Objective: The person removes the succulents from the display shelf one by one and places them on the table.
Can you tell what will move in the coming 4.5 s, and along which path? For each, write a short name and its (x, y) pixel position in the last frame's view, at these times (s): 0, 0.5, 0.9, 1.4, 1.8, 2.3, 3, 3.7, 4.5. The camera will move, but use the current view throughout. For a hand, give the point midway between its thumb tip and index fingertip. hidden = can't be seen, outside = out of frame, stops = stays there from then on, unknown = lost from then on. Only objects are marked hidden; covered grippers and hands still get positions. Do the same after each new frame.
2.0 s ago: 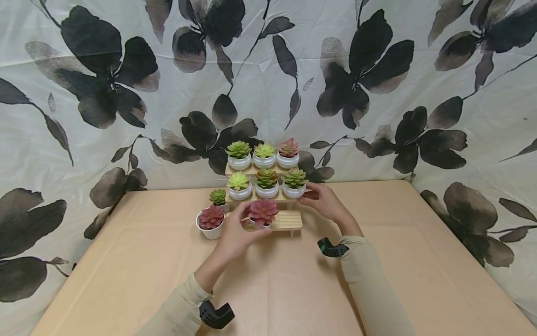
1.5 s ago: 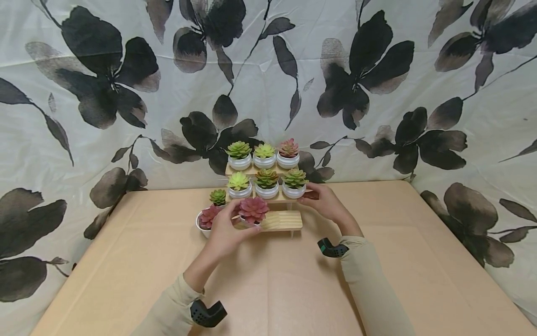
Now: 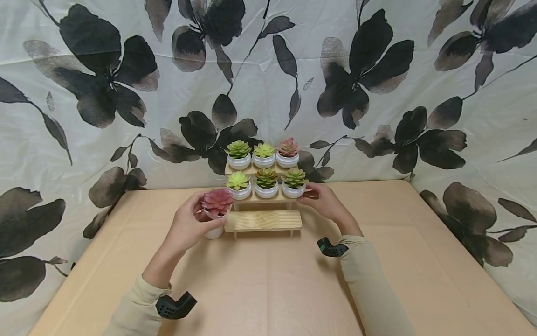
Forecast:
pink succulent in white pot: (217, 203) (200, 198) (194, 198) (188, 197) (183, 198) (182, 198) (182, 200) (183, 204) (184, 209)
left hand: (218, 208) (201, 200) (194, 200) (189, 199) (184, 200) (183, 201) (182, 203) (182, 206) (183, 212)

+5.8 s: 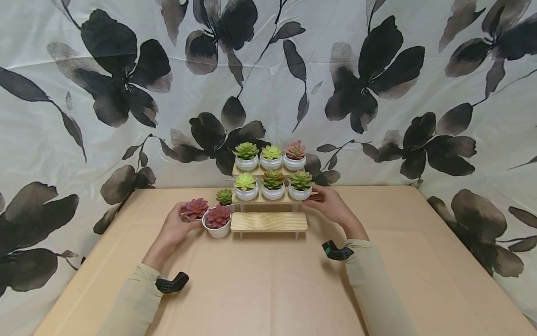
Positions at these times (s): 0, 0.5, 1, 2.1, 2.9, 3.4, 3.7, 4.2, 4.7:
left hand: (194, 213) (191, 210) (189, 204) (209, 197) (222, 191) (228, 188) (233, 188) (238, 187) (241, 187)

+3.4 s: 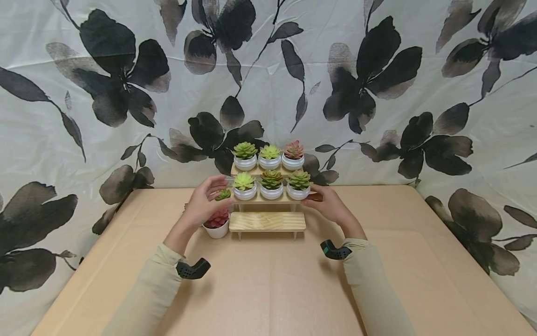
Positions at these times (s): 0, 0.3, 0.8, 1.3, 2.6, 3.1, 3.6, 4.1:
lime green succulent in white pot: (244, 186) (244, 186) (244, 186) (244, 185) (244, 187) (244, 188) (246, 195) (254, 203)
left hand: (227, 188) (232, 188) (236, 187) (240, 186) (242, 189) (242, 191) (244, 198) (252, 205)

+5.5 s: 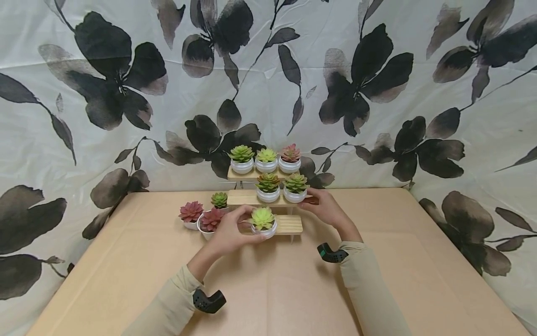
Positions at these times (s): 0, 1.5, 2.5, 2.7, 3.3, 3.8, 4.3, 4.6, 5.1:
lime green succulent in white pot: (263, 222) (284, 252) (290, 256) (292, 255) stops
left hand: (261, 226) (283, 255) (289, 260) (291, 259) (293, 256) (290, 255) (286, 254) (284, 253) (278, 240)

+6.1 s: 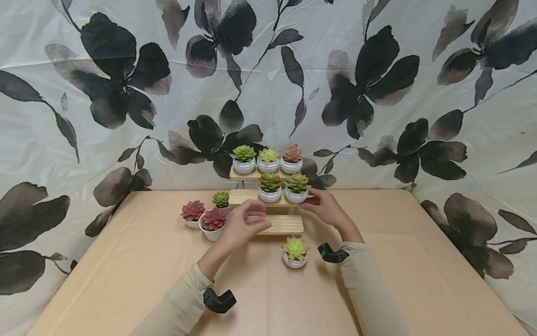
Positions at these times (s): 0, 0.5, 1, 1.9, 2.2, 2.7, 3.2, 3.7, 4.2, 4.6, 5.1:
left hand: (266, 215) (260, 206) (260, 198) (261, 193) (263, 192) (265, 191) (266, 190) (267, 190) (268, 191) (266, 195) (265, 199)

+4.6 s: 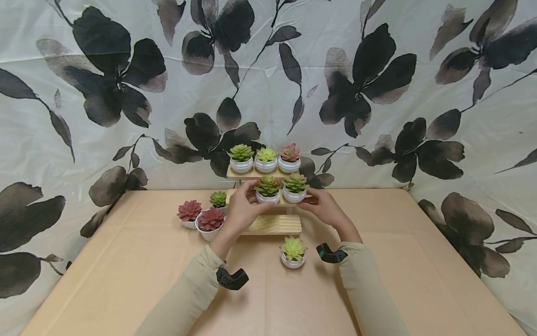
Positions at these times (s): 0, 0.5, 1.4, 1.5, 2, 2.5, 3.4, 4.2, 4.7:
red-tipped green succulent in white pot: (268, 189) (267, 193) (260, 204) (260, 206) (260, 214) (262, 224) (263, 237) (262, 244) (262, 253)
left hand: (266, 192) (265, 196) (257, 207) (257, 210) (257, 217) (258, 227) (260, 240) (258, 247) (258, 255)

